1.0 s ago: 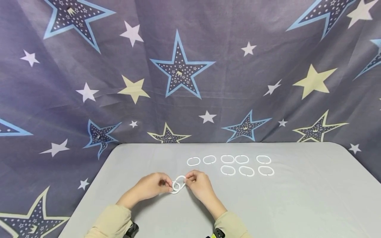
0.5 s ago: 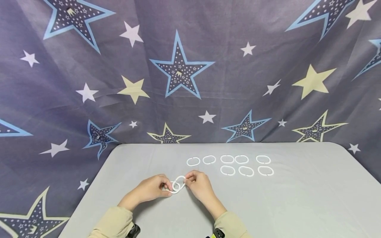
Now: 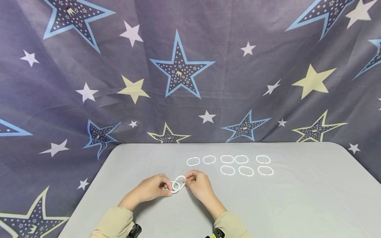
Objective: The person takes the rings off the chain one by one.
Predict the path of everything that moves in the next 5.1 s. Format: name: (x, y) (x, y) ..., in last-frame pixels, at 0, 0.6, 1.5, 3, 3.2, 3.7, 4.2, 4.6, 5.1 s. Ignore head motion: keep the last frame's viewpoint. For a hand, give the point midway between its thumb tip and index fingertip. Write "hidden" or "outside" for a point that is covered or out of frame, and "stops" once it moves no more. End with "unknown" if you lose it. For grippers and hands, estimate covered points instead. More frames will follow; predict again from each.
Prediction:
white plastic C-ring: (179, 182) (179, 183) (180, 184) (180, 186) (180, 186) (180, 186) (180, 186) (184, 182) (194, 176)
white plastic C-ring: (172, 187) (172, 188) (172, 186) (171, 181) (171, 181) (170, 179) (169, 179) (169, 179) (167, 177)
left hand: (168, 192) (167, 193) (167, 184) (165, 177) (165, 177) (163, 176) (163, 176) (162, 175) (160, 173)
right hand: (181, 179) (181, 179) (181, 179) (180, 180) (180, 179) (180, 179) (180, 178) (183, 173) (191, 168)

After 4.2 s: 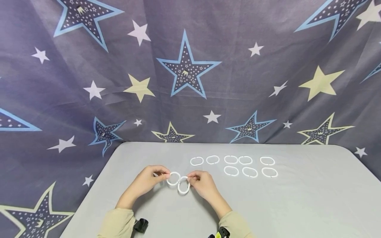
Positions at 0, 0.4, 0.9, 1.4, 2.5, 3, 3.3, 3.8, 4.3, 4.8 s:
white plastic C-ring: (184, 185) (188, 181) (198, 176) (206, 173) (214, 170) stops
white plastic C-ring: (173, 178) (173, 178) (171, 176) (171, 176) (171, 176) (171, 176) (172, 176) (174, 176) (179, 178) (187, 176)
left hand: (167, 175) (166, 174) (165, 172) (164, 172) (164, 173) (164, 173) (165, 173) (168, 173) (173, 174) (182, 171)
right hand: (184, 178) (187, 173) (195, 168) (199, 165) (205, 165) (203, 166) (204, 165) (205, 164) (210, 167) (215, 173)

